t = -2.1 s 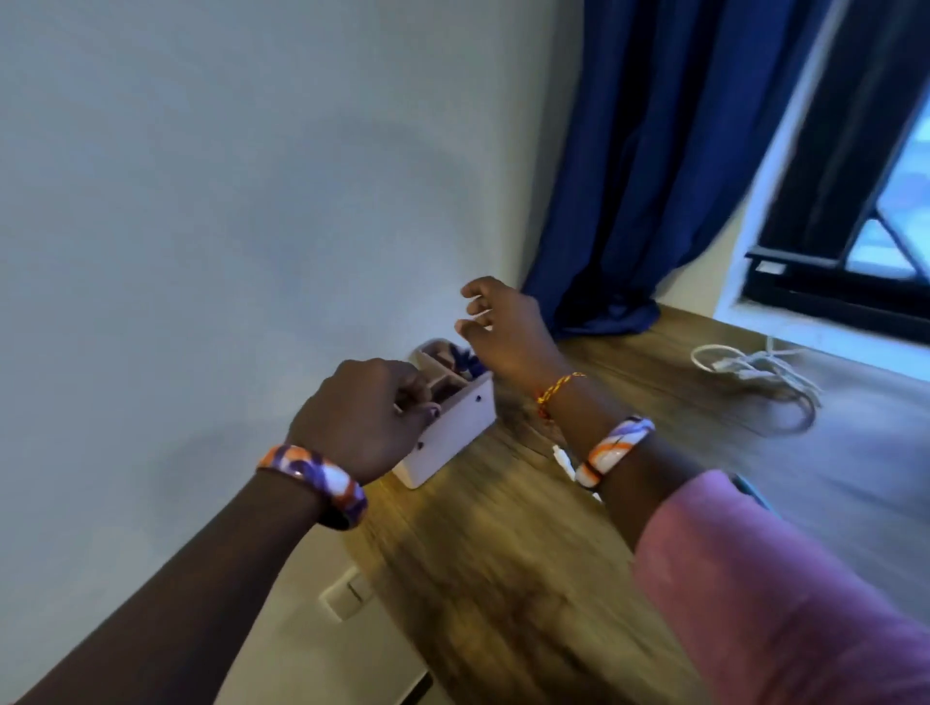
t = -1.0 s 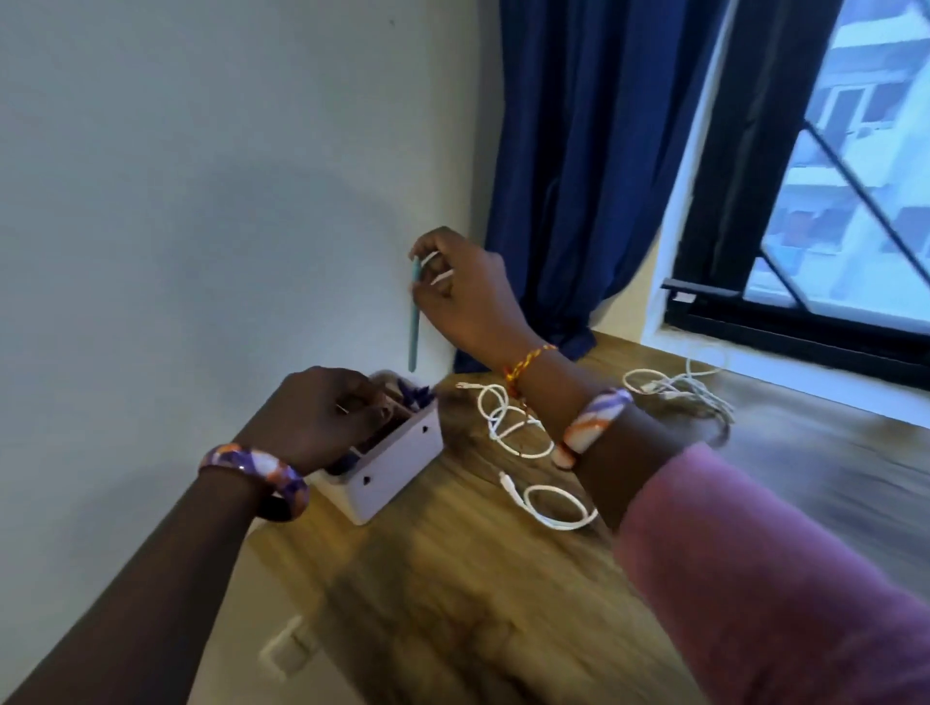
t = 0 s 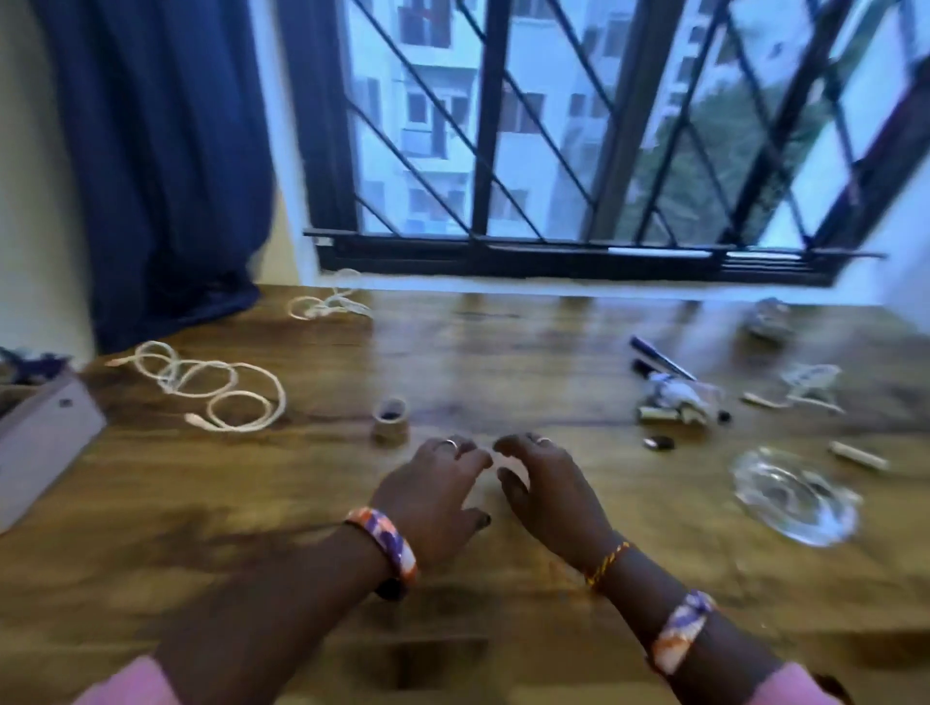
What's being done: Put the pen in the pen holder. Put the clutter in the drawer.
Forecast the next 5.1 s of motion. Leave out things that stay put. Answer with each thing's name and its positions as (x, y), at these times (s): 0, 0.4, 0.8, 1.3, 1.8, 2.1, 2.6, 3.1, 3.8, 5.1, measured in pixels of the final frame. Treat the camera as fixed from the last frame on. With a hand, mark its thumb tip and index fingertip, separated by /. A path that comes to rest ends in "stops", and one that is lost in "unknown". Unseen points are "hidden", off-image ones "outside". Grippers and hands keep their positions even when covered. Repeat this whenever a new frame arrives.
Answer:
black pen: (671, 385) (671, 385) (671, 385) (679, 384) (412, 360) outside outside hidden hidden hidden
blue-capped ballpoint pen: (663, 359) (663, 359) (663, 359) (657, 343) (476, 318) (145, 338) outside hidden hidden hidden
wooden drawer: hidden (391, 674) (391, 674) (391, 674) (391, 674) (391, 674) (391, 674) (391, 674) (391, 674) (321, 646)
left hand: (497, 499)/(499, 441) (586, 559)/(561, 539) (654, 349)/(642, 357) (660, 327)/(649, 344) (390, 343)/(385, 329) outside outside outside (331, 536)/(327, 483) (328, 669)/(351, 647)
right hand: (504, 474)/(492, 449) (608, 551)/(592, 509) (725, 351)/(716, 328) (672, 349)/(660, 338) (468, 335)/(474, 320) (147, 348)/(127, 343) outside outside (392, 556)/(396, 522) (613, 660)/(603, 569)

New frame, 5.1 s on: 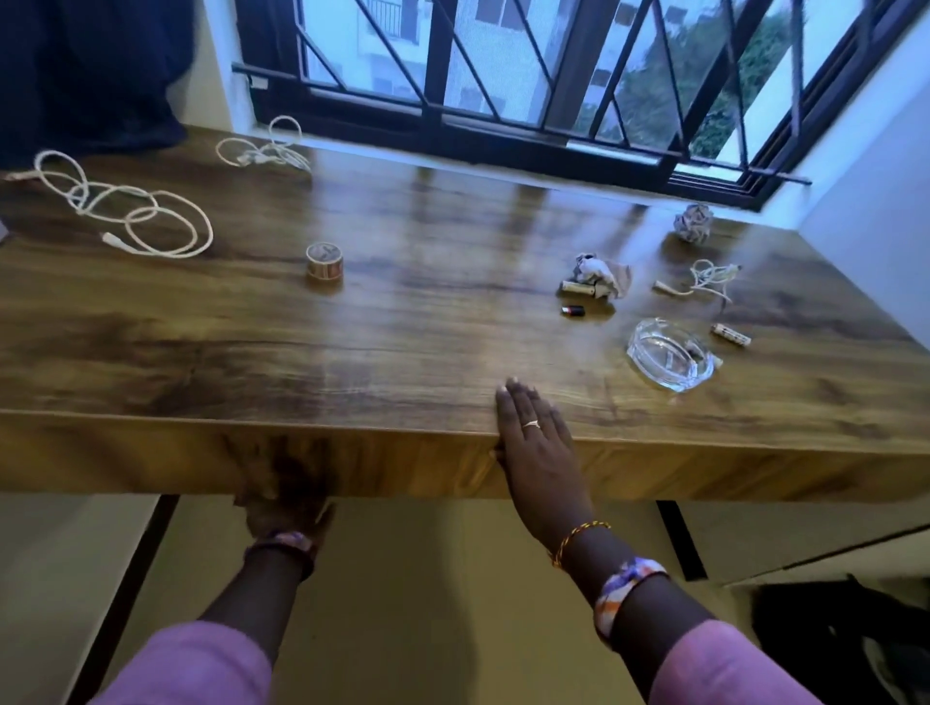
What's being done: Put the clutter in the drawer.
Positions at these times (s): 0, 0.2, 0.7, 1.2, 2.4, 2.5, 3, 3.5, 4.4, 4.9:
wooden drawer: (254, 456) (257, 454) (190, 517) outside (135, 525) stops
white battery: (702, 356) (702, 356) (702, 356) (702, 356) (702, 356) (702, 356) (702, 356) (702, 336) (667, 359) (668, 352)
left hand: (260, 473)/(284, 466) (277, 465)/(297, 462) (242, 590)/(279, 577) outside outside outside (698, 452)/(694, 447) (703, 320)/(693, 310) (670, 342)/(649, 334) (575, 285)/(564, 274)
right hand: (505, 467)/(506, 398) (502, 476)/(504, 396) (484, 568)/(452, 503) outside outside outside (778, 438)/(757, 414) (722, 338)/(703, 335) (682, 357)/(675, 354) (710, 356)/(695, 344)

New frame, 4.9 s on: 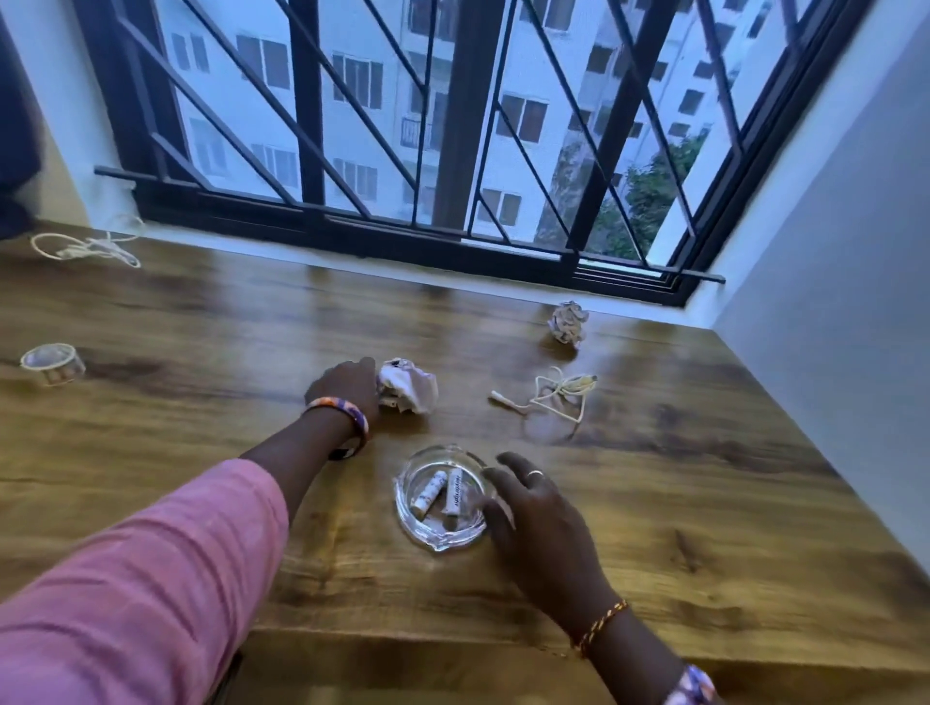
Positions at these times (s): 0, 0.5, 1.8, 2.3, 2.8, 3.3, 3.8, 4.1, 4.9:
glass ashtray: (445, 497) (445, 497) outside outside outside stops
small tape roll: (52, 363) (52, 363) (52, 363) (52, 363) (52, 363) (52, 363) (52, 363) (52, 363) (60, 482)
left hand: (371, 395)/(368, 381) (471, 481)/(458, 477) unknown
right hand: (474, 503)/(478, 481) (514, 491)/(502, 484) outside outside outside (439, 561)/(435, 508) (431, 529)/(418, 483) (374, 469)/(350, 433) (236, 452)/(187, 456)

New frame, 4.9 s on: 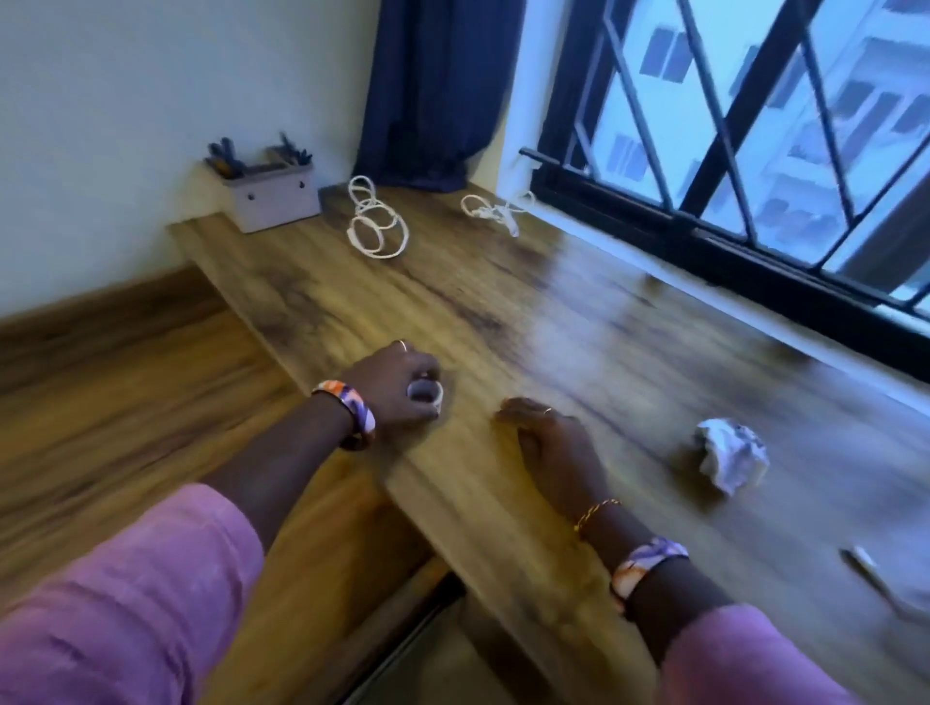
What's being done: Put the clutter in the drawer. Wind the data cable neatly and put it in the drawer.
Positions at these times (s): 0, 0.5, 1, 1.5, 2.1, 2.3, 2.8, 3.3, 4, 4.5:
small black adapter: hidden (273, 649) outside outside hidden hidden hidden hidden hidden hidden
small tape roll: (424, 395) outside outside outside hidden hidden hidden hidden hidden hidden
white data cable: (886, 584) (886, 584) (886, 584) (886, 584) (886, 584) (886, 584) outside outside outside hidden
left hand: (455, 405)/(439, 379) outside/(35, 680) outside outside/(130, 637) outside/(788, 686) outside/(865, 671) outside outside outside unknown
right hand: (530, 436)/(496, 417) (280, 650)/(270, 608) outside (215, 688)/(195, 700) outside outside outside outside unknown

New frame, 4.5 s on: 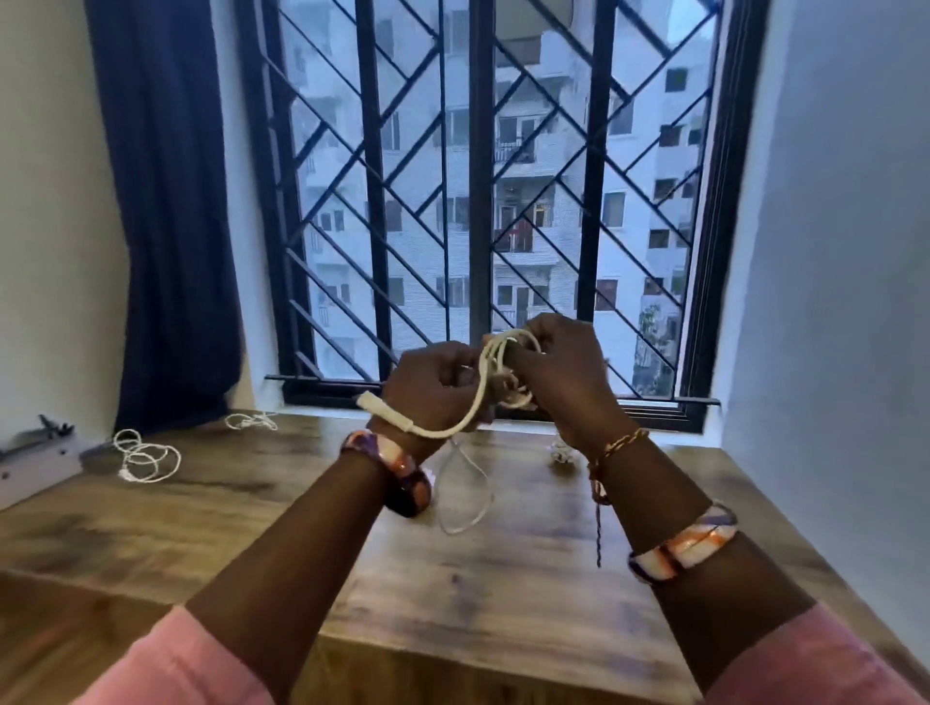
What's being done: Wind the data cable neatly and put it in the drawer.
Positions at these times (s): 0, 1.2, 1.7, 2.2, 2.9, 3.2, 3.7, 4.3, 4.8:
white data cable: (491, 378) (82, 476) (252, 523) (378, 558) (505, 465) (561, 357) (553, 309) (467, 323) (460, 305)
left hand: (513, 380)/(501, 373) outside unknown
right hand: (495, 348)/(511, 352) (310, 334)/(271, 363) unknown

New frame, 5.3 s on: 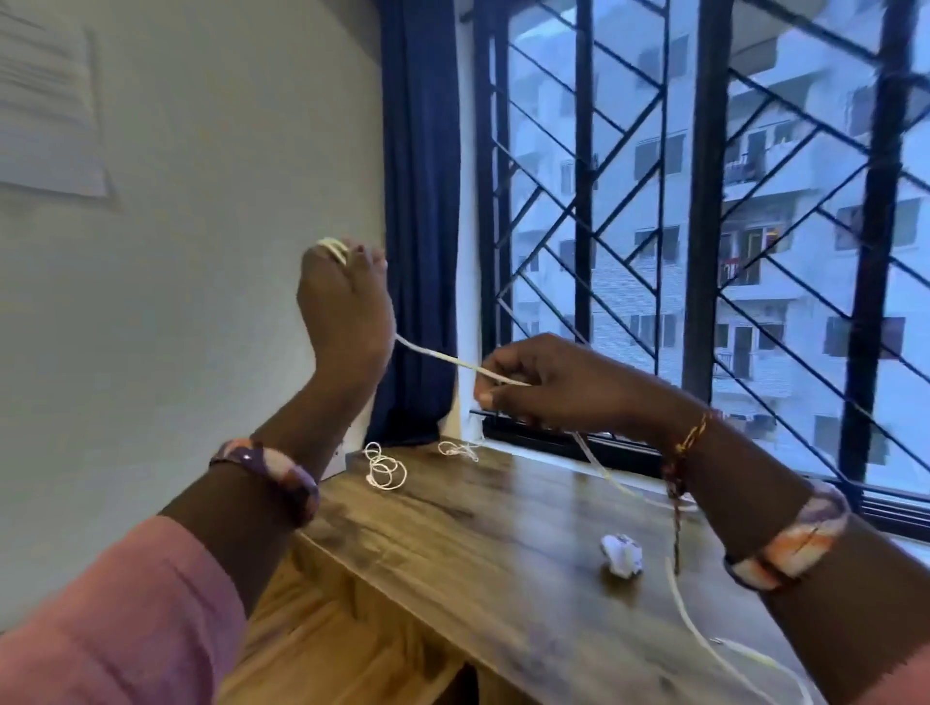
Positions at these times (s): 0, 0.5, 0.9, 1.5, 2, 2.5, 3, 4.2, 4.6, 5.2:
white data cable: (414, 346) (280, 311) (212, 320) (225, 360) (457, 383) (589, 374) (635, 362) (601, 378) (593, 421) (490, 472)
left hand: (345, 244)/(364, 255) (223, 249)/(237, 275) (248, 348)/(245, 348) (216, 314)/(231, 309) (453, 328)/(475, 369) (599, 338)/(572, 377) (640, 318)/(640, 355) (610, 361)/(608, 370) (603, 403)/(600, 412) (475, 423)/(498, 422)
right hand: (477, 393)/(485, 407) (346, 366)/(350, 405) (318, 410)/(316, 433) (321, 467)/(324, 500) (502, 317)/(516, 357) (631, 382)/(640, 398) (639, 352)/(625, 349) (605, 375)/(596, 375) (599, 406)/(586, 423) (530, 454)/(490, 481)

